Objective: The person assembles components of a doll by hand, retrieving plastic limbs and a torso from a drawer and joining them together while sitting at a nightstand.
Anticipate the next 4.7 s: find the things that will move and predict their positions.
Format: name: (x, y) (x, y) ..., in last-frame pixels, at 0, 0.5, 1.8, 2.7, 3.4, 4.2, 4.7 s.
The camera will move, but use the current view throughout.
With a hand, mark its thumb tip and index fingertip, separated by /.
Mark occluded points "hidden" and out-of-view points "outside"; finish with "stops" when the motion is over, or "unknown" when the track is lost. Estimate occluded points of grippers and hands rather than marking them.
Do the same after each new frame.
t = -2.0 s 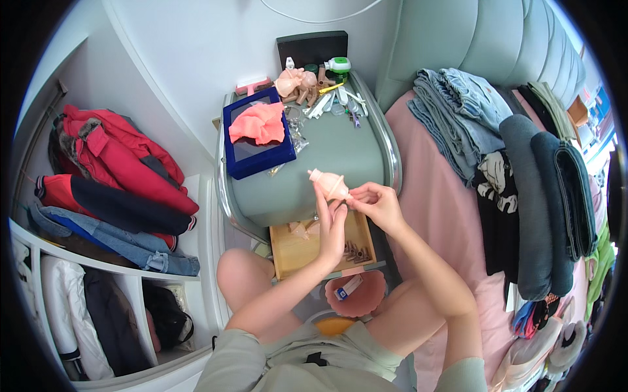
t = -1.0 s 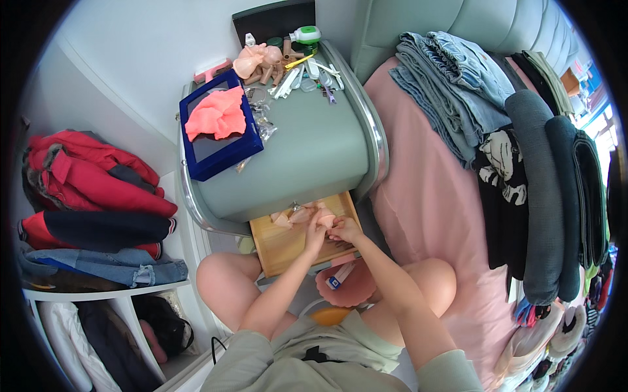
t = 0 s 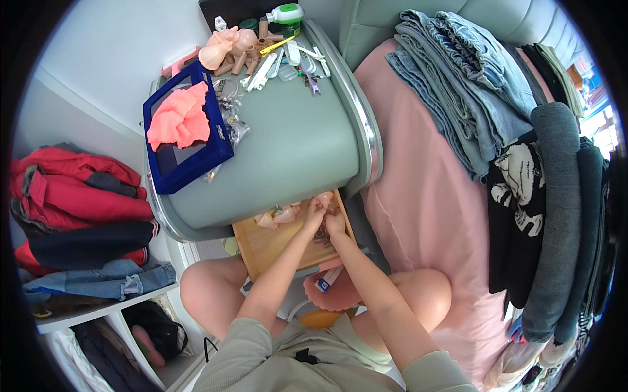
brown branched plastic tube: hidden hidden hidden hidden (258, 49) (303, 119) (318, 215)
left hand: (325, 209)/(320, 193) (312, 217)/(313, 208) (280, 165)/(279, 134) (274, 87)/(248, 76) (274, 85)/(252, 69) (306, 130)/(302, 115) (307, 222)/(310, 210)
right hand: (325, 211)/(328, 206) (330, 209)/(331, 202) (313, 136)/(300, 124) (267, 58)/(262, 47) (266, 46)/(268, 43) (319, 109)/(321, 84) (331, 220)/(328, 207)

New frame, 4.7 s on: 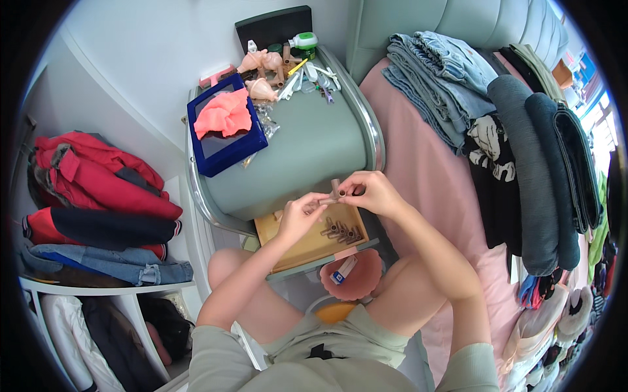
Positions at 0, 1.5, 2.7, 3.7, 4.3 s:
brown branched plastic tube: (335, 193) (322, 224) stops
left hand: (325, 207)/(327, 196) (316, 236)/(314, 224) (321, 211)/(325, 210) (294, 142)/(275, 121) (289, 93)/(261, 76)
right hand: (346, 199)/(343, 189) (330, 228)/(329, 227) (338, 202)/(336, 199) (299, 155)/(301, 150) (277, 116)/(282, 104)

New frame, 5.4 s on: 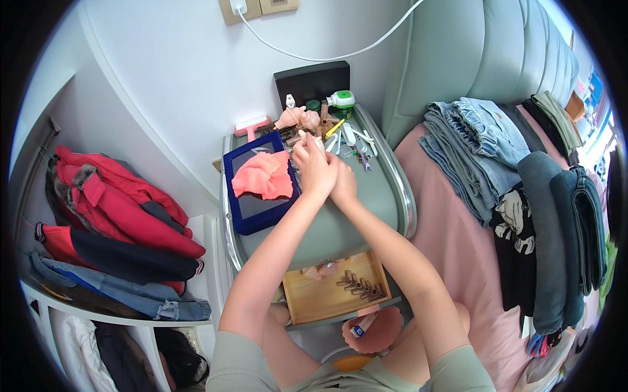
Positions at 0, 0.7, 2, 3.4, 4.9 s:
pale pink funnel-shaped plastic part: (307, 143) (354, 214) (339, 295) (324, 287) (326, 286)
left hand: (329, 156)/(307, 134) (351, 239)/(348, 210) (352, 298)/(339, 288) (324, 289)/(316, 283) (334, 191)/(322, 168)
right hand: (324, 166)/(326, 156) (369, 231)/(372, 212) (354, 302)/(353, 295) (340, 296)/(335, 286) (336, 183)/(330, 180)

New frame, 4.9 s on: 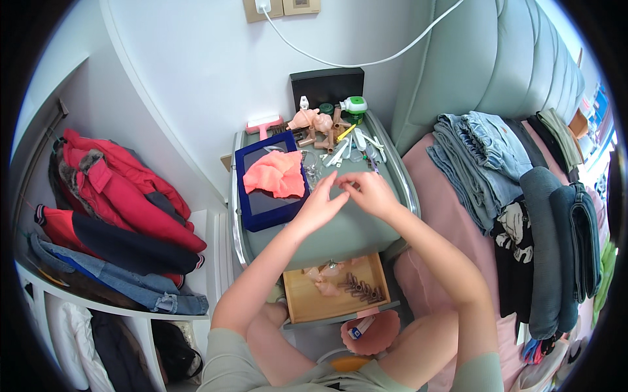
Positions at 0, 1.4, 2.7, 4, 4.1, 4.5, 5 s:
pale pink funnel-shaped plastic part: (328, 288) (328, 288) hidden (316, 286) (309, 287) (303, 299) (303, 299)
brown branched plastic tube: (326, 142) (343, 133) (361, 272) (350, 280) (349, 277) (345, 272) (347, 278)
left hand: (346, 194)/(335, 171) (337, 143)/(331, 137) (360, 277)/(354, 274) (328, 303)/(331, 294) (325, 301)/(326, 294) (332, 297)/(333, 282) (337, 296)/(340, 280)
right hand: (348, 186)/(342, 183) (351, 146)/(353, 139) (373, 270)/(369, 260) (350, 285)/(351, 278) (347, 283)/(350, 276) (344, 278)/(347, 274) (353, 287)/(354, 272)

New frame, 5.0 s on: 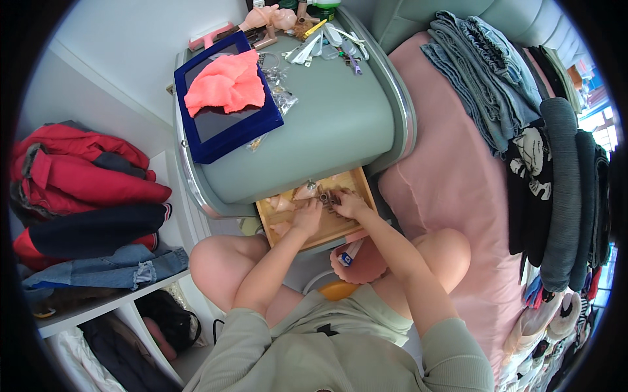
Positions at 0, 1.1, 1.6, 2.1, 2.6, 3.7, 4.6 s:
pale pink bulb-shaped plastic part: (284, 19) (284, 19) (284, 19) (284, 19) (284, 19) (280, 20) (295, 5)
brown branched plastic tube: (326, 198) (340, 213) (326, 226) (312, 227) stops
left hand: (317, 220)/(318, 201) (328, 211)/(337, 206) (319, 229)/(333, 216) (335, 204)/(346, 188) (319, 161)/(330, 144) (284, 33)/(266, 24) (292, 4)/(283, 4)
right hand: (334, 207)/(332, 190) (355, 213)/(345, 203) (351, 216)/(341, 209) (362, 203)/(351, 191) (364, 163)/(350, 154) (300, 32)/(294, 26) (305, 30)/(309, 7)

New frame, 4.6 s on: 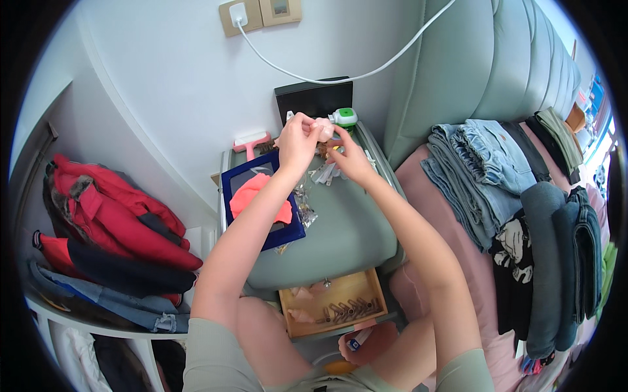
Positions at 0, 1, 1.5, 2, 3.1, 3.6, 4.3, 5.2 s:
pale pink bulb-shaped plastic part: (323, 129) (359, 283) (353, 291) (344, 296) (348, 285) stops
left hand: (320, 130)/(313, 129) (345, 269)/(344, 268) (336, 285)/(337, 288) (331, 292)/(333, 296) (339, 298)/(345, 297) (349, 275)/(357, 275) (324, 179)/(314, 170) (315, 151)/(294, 157)
right hand: (330, 153)/(335, 129) (369, 296)/(370, 290) (364, 294)/(364, 289) (356, 303)/(357, 290) (356, 302)/(353, 294) (361, 276)/(357, 269) (332, 177)/(324, 169) (318, 164)/(314, 147)

